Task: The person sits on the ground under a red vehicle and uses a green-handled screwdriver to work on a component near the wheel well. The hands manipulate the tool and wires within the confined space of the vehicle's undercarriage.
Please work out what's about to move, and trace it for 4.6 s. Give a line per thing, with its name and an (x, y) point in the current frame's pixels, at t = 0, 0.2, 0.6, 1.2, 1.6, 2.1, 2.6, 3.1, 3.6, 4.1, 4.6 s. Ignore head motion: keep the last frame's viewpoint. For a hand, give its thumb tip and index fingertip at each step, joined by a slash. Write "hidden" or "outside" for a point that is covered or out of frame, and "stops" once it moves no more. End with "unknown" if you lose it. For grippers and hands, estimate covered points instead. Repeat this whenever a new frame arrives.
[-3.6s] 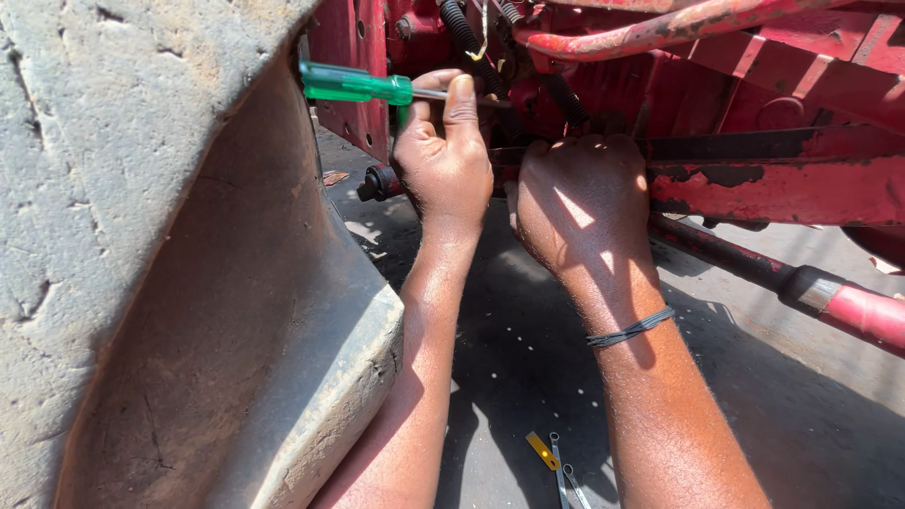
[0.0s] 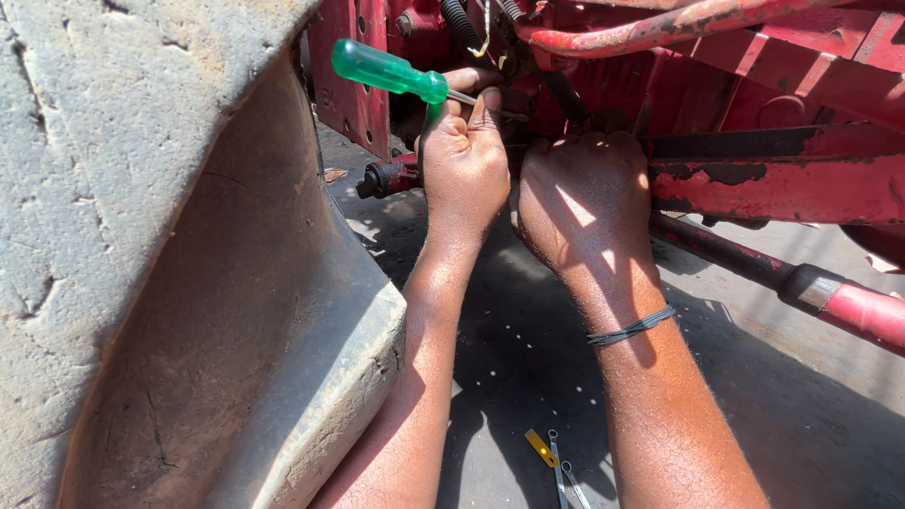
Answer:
green-handled screwdriver: (424, 86) (416, 82) (403, 53) (464, 103) (417, 80) (421, 111) (430, 122) (440, 122) (489, 126) (470, 120) (461, 125)
left hand: (489, 97)/(485, 79) (482, 92)/(482, 79) (458, 75)/(457, 53) (485, 110)/(445, 136) (436, 66)/(443, 86) (444, 67)/(458, 78) (447, 71)/(464, 59) (474, 77)/(476, 69) (508, 87)/(501, 83) (486, 83)/(483, 74) (481, 88)/(481, 77)

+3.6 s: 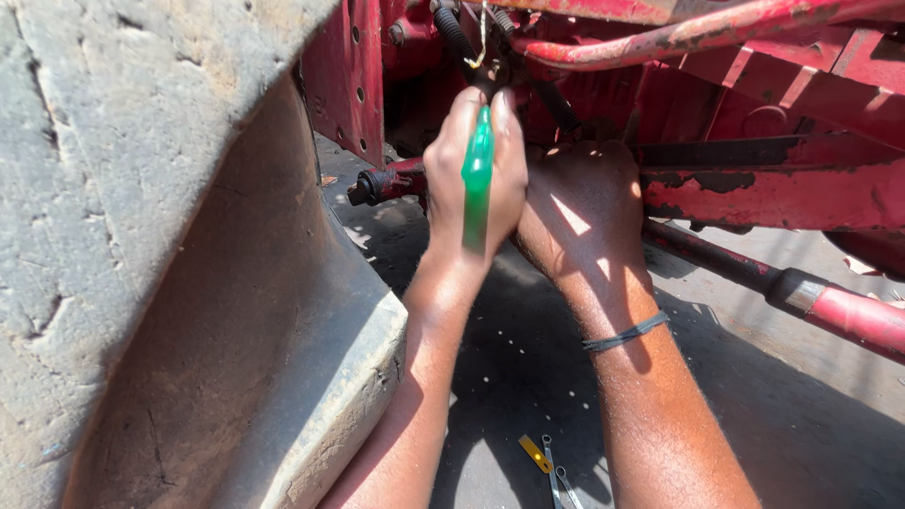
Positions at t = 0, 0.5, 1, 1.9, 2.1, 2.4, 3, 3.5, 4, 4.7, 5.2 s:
green-handled screwdriver: (482, 134) (463, 129) (454, 133) (432, 130) (427, 123) (448, 130) (469, 122) (432, 125) (442, 129) (454, 129) (436, 135)
left hand: (501, 96)/(494, 93) (479, 92)/(475, 83) (474, 97)/(474, 86) (450, 92)/(465, 88) (451, 87)/(460, 75) (471, 92)/(475, 82) (503, 93)/(490, 84) (459, 90)/(463, 85) (466, 95)/(468, 83) (475, 96)/(471, 89) (454, 97)/(461, 92)

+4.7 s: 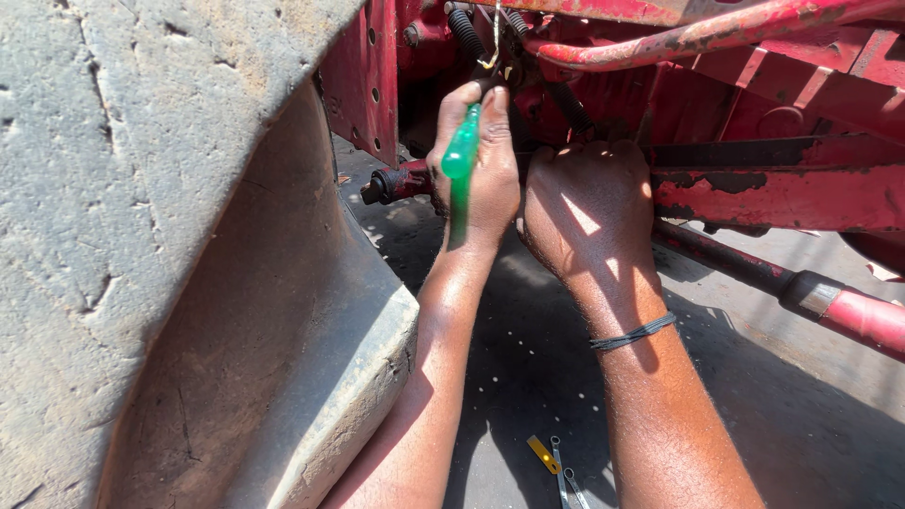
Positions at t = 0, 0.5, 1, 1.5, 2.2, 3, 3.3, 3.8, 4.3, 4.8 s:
green-handled screwdriver: (468, 130) (450, 136) (484, 139) (434, 134) (437, 134) (443, 136) (450, 148) (466, 148) stops
left hand: (489, 97)/(486, 90) (469, 98)/(476, 94) (502, 105)/(495, 97) (462, 100)/(469, 93) (439, 95)/(461, 99) (462, 103)/(472, 96) (479, 118)/(485, 106) (487, 120)/(479, 98) (490, 118)/(483, 101) (496, 117)/(486, 102)

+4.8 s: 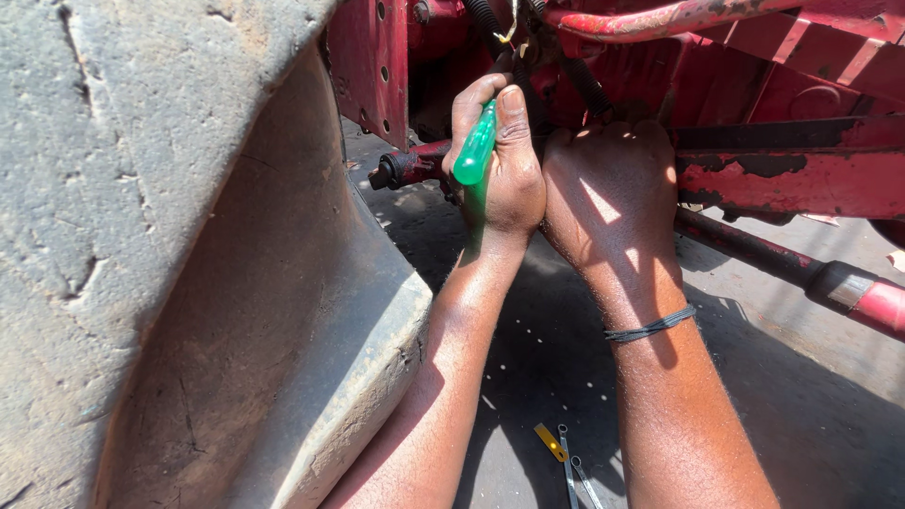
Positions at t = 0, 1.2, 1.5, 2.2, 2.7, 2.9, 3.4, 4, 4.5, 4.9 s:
green-handled screwdriver: (485, 124) (477, 129) (468, 132) (437, 125) (446, 129) (439, 128) (454, 120) (425, 113) (424, 118) (432, 115)
left hand: (511, 95)/(501, 80) (501, 96)/(501, 89) (491, 101)/(491, 87) (446, 96)/(469, 88) (461, 97)/(474, 84) (452, 96)/(467, 82) (476, 89)/(482, 83) (434, 82)/(456, 75) (425, 90)/(453, 78) (433, 90)/(457, 76)
right hand: (565, 169)/(577, 177) (559, 169)/(574, 180) (559, 167)/(574, 178) (553, 167)/(571, 178) (558, 165)/(573, 176) (558, 164)/(574, 174) (565, 166)/(574, 172) (546, 169)/(574, 176) (538, 171)/(575, 177) (538, 171)/(574, 174)

